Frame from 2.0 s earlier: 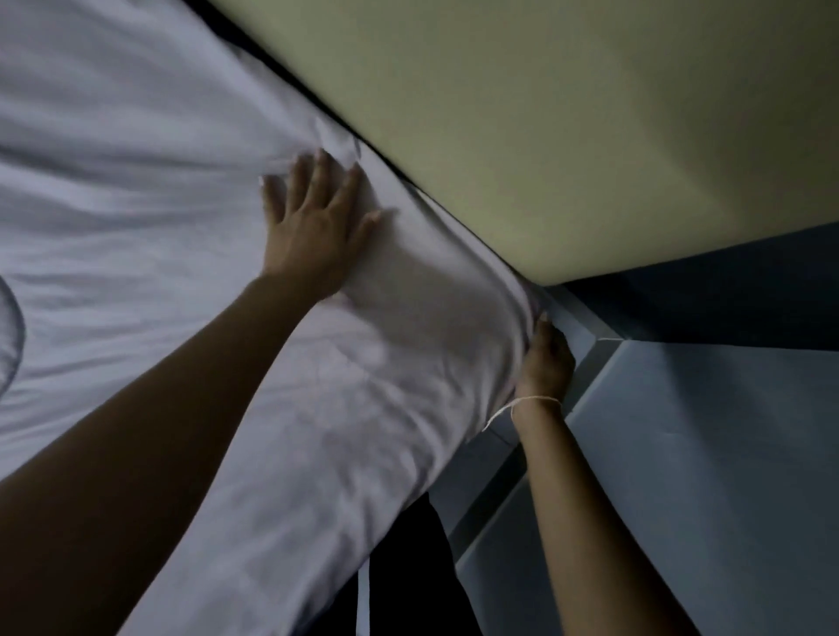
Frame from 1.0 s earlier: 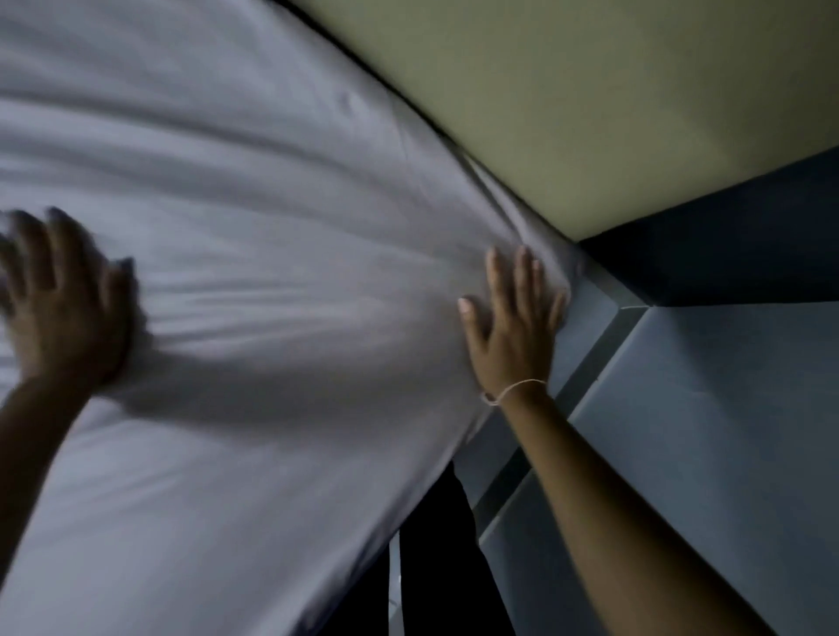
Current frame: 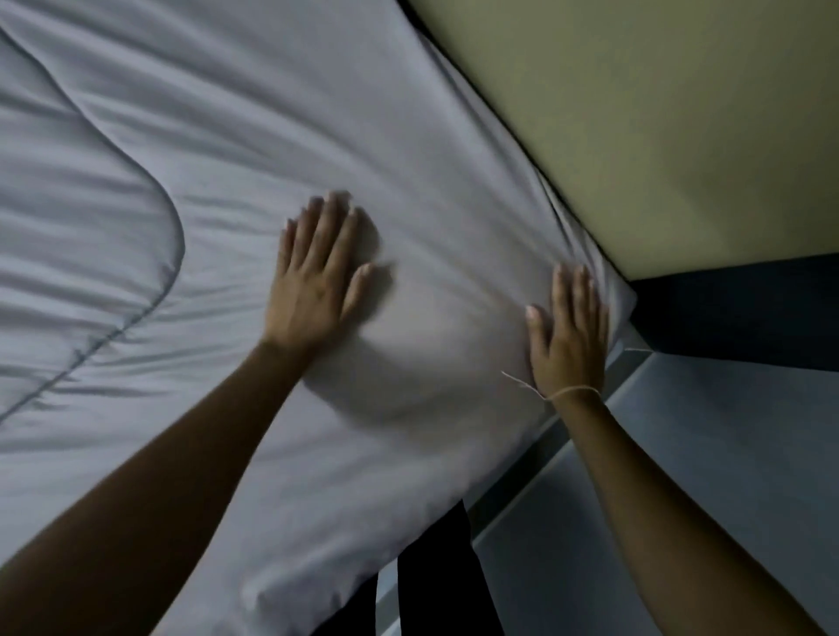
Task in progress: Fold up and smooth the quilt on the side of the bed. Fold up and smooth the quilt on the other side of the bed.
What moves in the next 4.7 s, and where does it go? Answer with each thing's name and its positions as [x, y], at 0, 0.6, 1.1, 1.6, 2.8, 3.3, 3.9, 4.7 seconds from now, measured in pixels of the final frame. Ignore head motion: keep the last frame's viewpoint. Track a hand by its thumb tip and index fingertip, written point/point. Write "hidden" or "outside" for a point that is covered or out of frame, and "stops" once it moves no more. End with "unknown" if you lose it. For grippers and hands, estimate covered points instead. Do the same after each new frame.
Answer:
gray quilt: [236, 275] [253, 300] outside outside outside outside outside hidden
left hand: [367, 263]/[351, 214] [512, 491]/[524, 427] [427, 457]/[424, 389] outside unknown
right hand: [534, 308]/[561, 273] [565, 315]/[595, 275] [576, 355]/[608, 311] [138, 521]/[142, 323] unknown

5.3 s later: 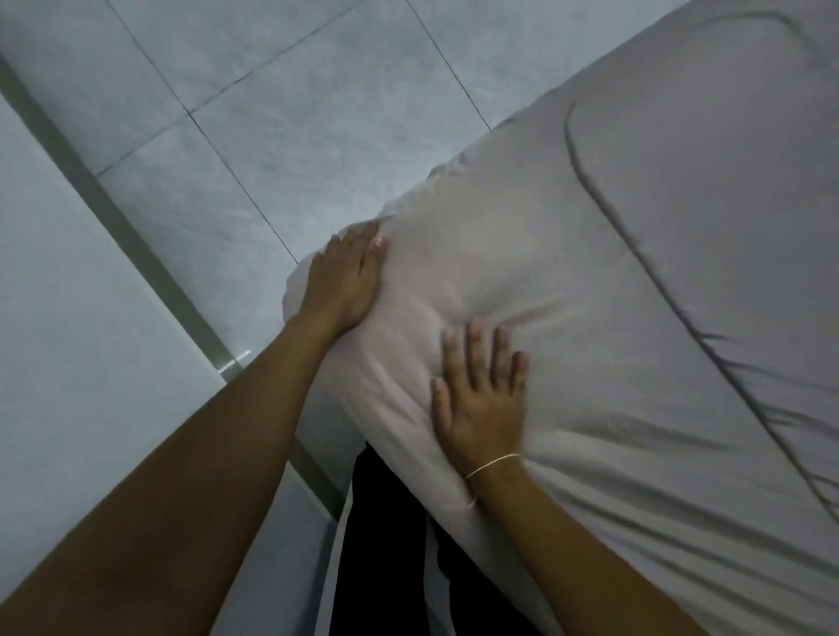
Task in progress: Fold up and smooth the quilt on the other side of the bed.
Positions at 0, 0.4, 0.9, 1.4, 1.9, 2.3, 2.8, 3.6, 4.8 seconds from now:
gray quilt: [629, 315] [640, 313] [636, 278] [672, 327] outside stops
left hand: [382, 236]/[377, 219] [443, 196]/[442, 159] [331, 257]/[329, 269] [494, 239]/[486, 194] [482, 285]/[448, 194] [773, 50]/outside outside unknown
right hand: [438, 375]/[452, 330] [451, 381]/[452, 338] [585, 293]/[617, 262] [492, 352]/[524, 306] [624, 422]/[659, 352] [750, 360]/[795, 315] outside outside outside

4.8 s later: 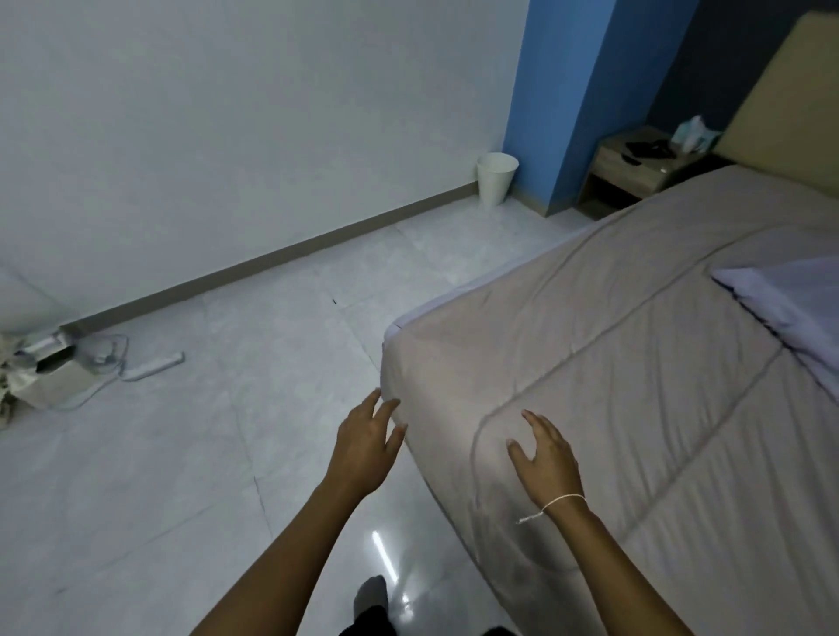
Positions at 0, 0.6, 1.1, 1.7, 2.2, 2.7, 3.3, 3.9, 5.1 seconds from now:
gray quilt: [669, 393] [669, 393] [669, 393] [489, 330] [479, 333] [482, 345] [485, 349] [545, 331] outside
left hand: [404, 423]/[396, 399] [404, 310]/[405, 302] [419, 316]/[418, 314] [404, 310]/[398, 311] [432, 290]/[426, 295] [420, 331]/[434, 322] [453, 325]/[464, 316] [423, 322]/[428, 323] [483, 127]/[494, 126]
right hand: [511, 442]/[525, 414] [456, 348]/[477, 340] [442, 335]/[467, 337] [397, 342]/[428, 337] [400, 351]/[426, 340] [451, 353]/[471, 354] [480, 358]/[501, 363] [438, 347]/[460, 359] [500, 177]/[520, 182]

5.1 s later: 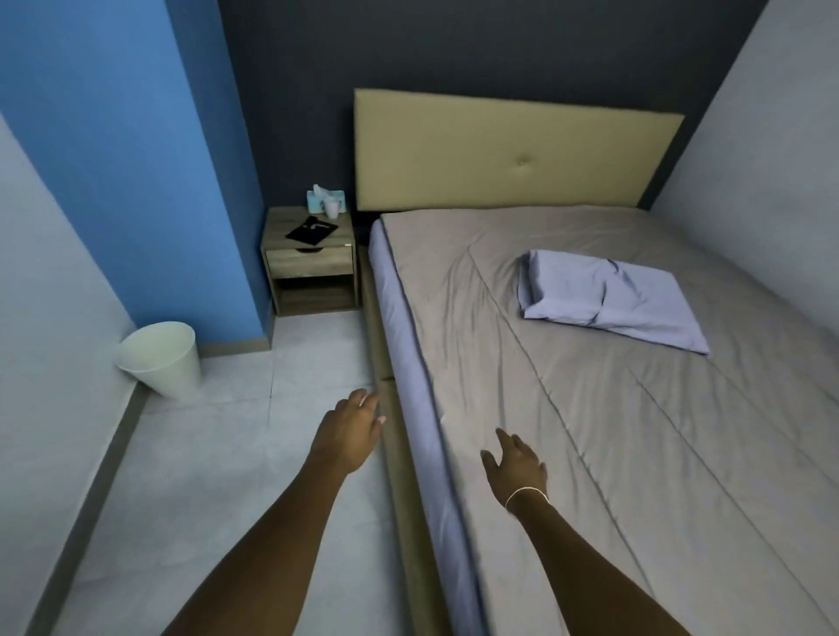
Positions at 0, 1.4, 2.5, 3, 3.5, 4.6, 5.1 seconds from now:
gray quilt: [629, 380] [629, 380] [629, 380] [629, 380] [438, 225] [432, 225] [426, 234]
left hand: [382, 414]/[376, 392] [339, 192]/[341, 181] [378, 183]/[383, 182] [391, 217]/[397, 216] [382, 216]/[389, 222] [399, 220]/[404, 218] [396, 220]/[401, 217]
right hand: [486, 451]/[500, 429] [388, 211]/[398, 205] [400, 188]/[410, 190] [390, 220]/[402, 221] [386, 230]/[389, 232] [391, 235]/[400, 232] [425, 234]/[437, 233]

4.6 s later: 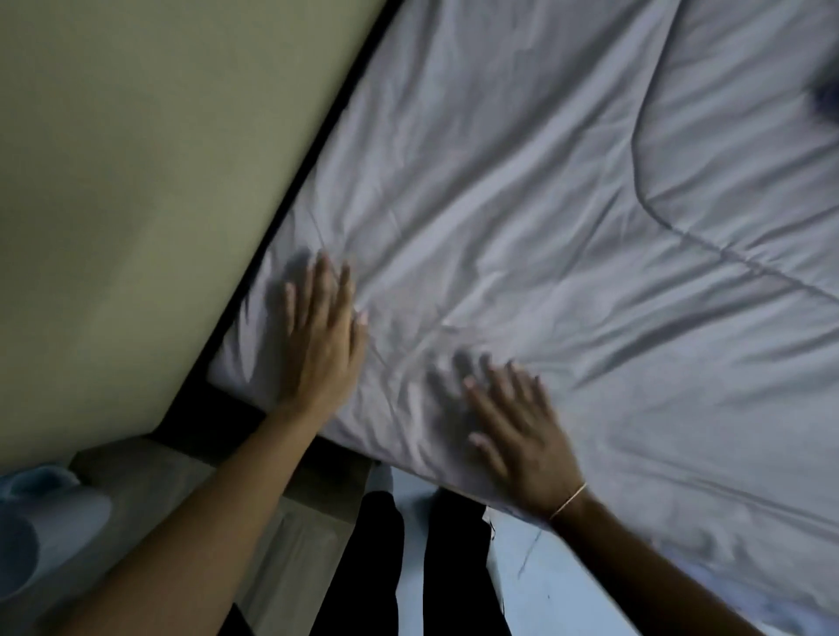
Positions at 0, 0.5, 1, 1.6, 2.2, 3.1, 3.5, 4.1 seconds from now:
gray quilt: [577, 249] [547, 273] [544, 257] [548, 276] [550, 281] [559, 279] [539, 265] [533, 261]
left hand: [360, 310]/[343, 268] [316, 296]/[299, 256] [266, 436]/[241, 397] [346, 347]/[321, 302] [488, 307]/[481, 252] [358, 300]/[332, 263] [289, 392]/[256, 362] [227, 378]/[246, 379]
right hand: [471, 425]/[470, 374] [486, 258]/[507, 211] [371, 463]/[349, 420] [434, 384]/[442, 334] [602, 351]/[618, 310] [512, 358]/[514, 316] [355, 303]/[353, 254] [334, 396]/[315, 354]

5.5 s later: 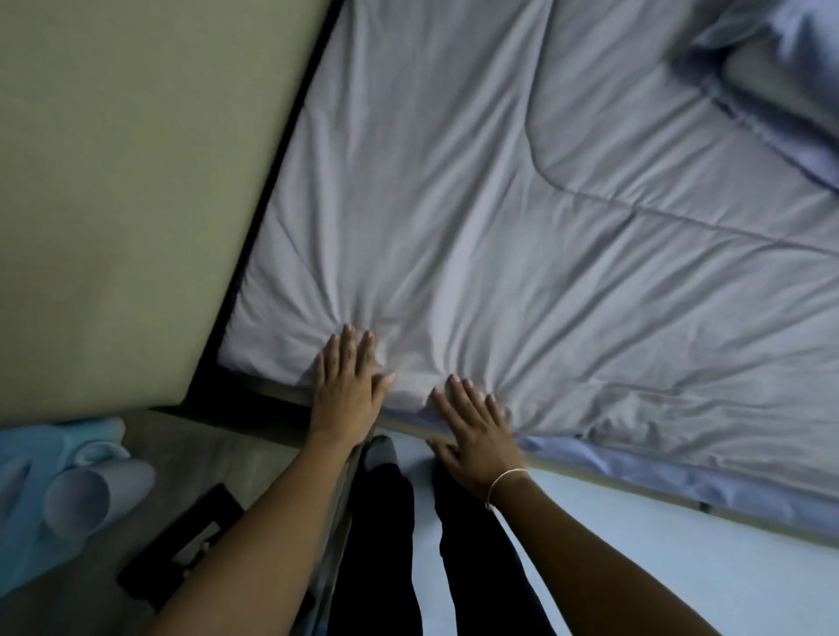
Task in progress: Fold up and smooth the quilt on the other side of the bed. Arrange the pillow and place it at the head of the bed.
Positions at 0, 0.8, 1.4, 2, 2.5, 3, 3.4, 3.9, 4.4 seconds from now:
gray quilt: [551, 249] [763, 207] stops
pillow in lavender pillowcase: [784, 72] [784, 72] [784, 72] [784, 72] [784, 72] [831, 26] [808, 112] [832, 99] [798, 131]
left hand: [388, 372]/[367, 345] [575, 139]/[574, 121] outside outside [810, 91]/outside outside outside/[819, 118] [818, 128]/[781, 120] [721, 231]/[702, 234]
right hand: [431, 439]/[438, 391] [832, 326]/outside outside outside outside outside outside outside outside

